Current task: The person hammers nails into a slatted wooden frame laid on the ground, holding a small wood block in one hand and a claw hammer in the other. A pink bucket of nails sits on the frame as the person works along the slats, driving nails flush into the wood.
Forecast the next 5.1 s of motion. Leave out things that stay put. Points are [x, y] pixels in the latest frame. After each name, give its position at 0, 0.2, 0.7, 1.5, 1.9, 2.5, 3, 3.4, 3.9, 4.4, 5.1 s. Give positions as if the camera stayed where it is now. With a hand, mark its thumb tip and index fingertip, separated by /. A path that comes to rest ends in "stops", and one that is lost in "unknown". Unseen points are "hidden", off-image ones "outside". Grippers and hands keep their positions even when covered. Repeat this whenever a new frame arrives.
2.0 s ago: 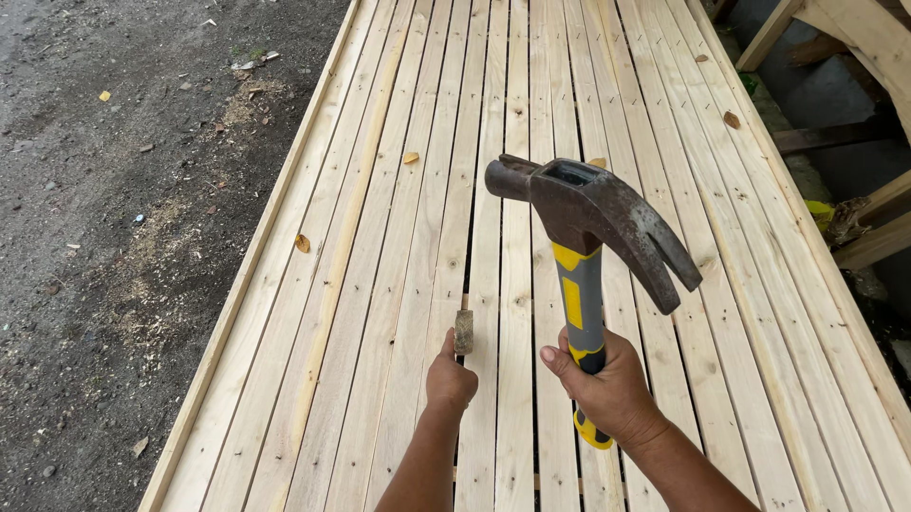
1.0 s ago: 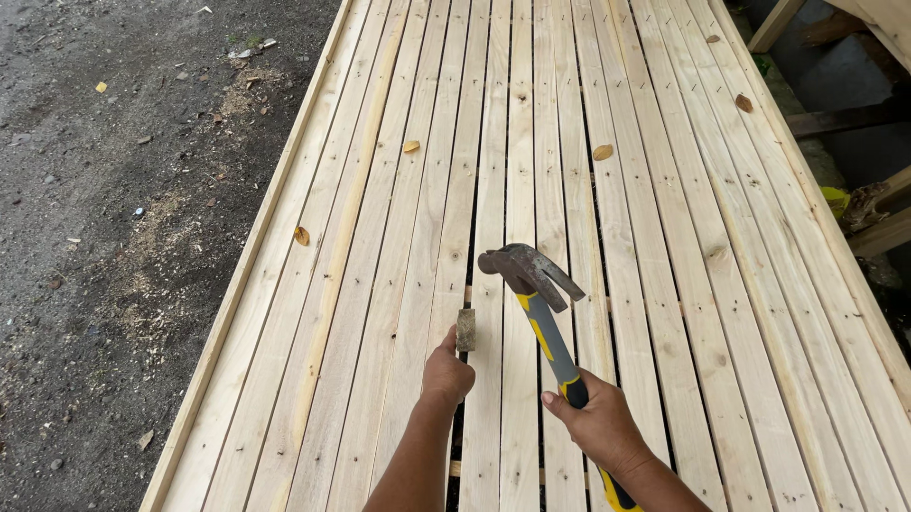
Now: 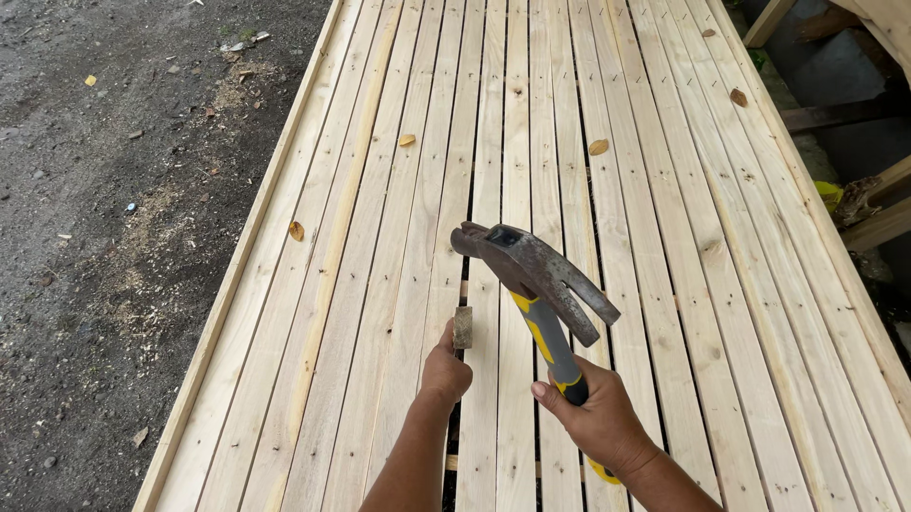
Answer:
claw hammer with gray and yellow handle: [542, 327] [514, 367] [552, 383] [535, 294] [542, 317] [519, 308] [530, 336] [535, 317] [527, 358] [533, 364] [538, 361]
left hand: [454, 370]/[455, 311] [455, 371]/[450, 316] [483, 340]/[464, 331] [471, 344]/[464, 334] [473, 346]/[465, 336] [471, 347]/[462, 335] [472, 346]/[465, 334] [475, 349]/[465, 335] [475, 335]/[476, 309] [479, 371]/[482, 335] [478, 346]/[462, 311]
right hand: [532, 390]/[556, 401] [541, 435]/[553, 438] [550, 439]/[566, 444] [530, 368]/[545, 378] [543, 370]/[561, 381] [525, 365]/[540, 372] [528, 389]/[548, 393] [533, 377]/[546, 377] [530, 413]/[544, 415] [528, 432]/[543, 437] [535, 414]/[554, 422]

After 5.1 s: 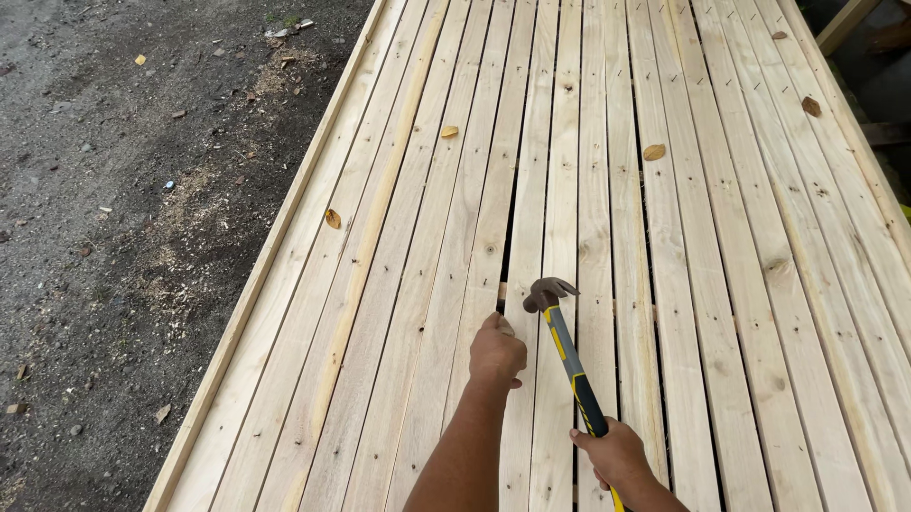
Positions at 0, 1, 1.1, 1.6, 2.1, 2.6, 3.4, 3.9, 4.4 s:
claw hammer with gray and yellow handle: [575, 374] [568, 395] [570, 397] [572, 402] [574, 413] [569, 409] [562, 406] [567, 411] [570, 417]
tapered wooden wedge block: [504, 329] [508, 360] [508, 356] [499, 363] [504, 360] [505, 358] [494, 355] [510, 362] [477, 376]
left hand: [515, 354]/[499, 315] [529, 325]/[511, 337] [524, 330]/[501, 344] [514, 369]/[489, 351] [524, 369]/[491, 346] [523, 373]/[491, 350] [513, 333]/[505, 343] [527, 355]/[513, 363] [492, 378]/[476, 369]
right hand: [569, 431]/[590, 442] [568, 464]/[581, 469] [568, 468]/[583, 473] [568, 473]/[584, 476] [581, 487]/[595, 488] [581, 492]/[596, 493] [565, 497]/[580, 497] [594, 493]/[596, 494] [570, 480]/[587, 489]

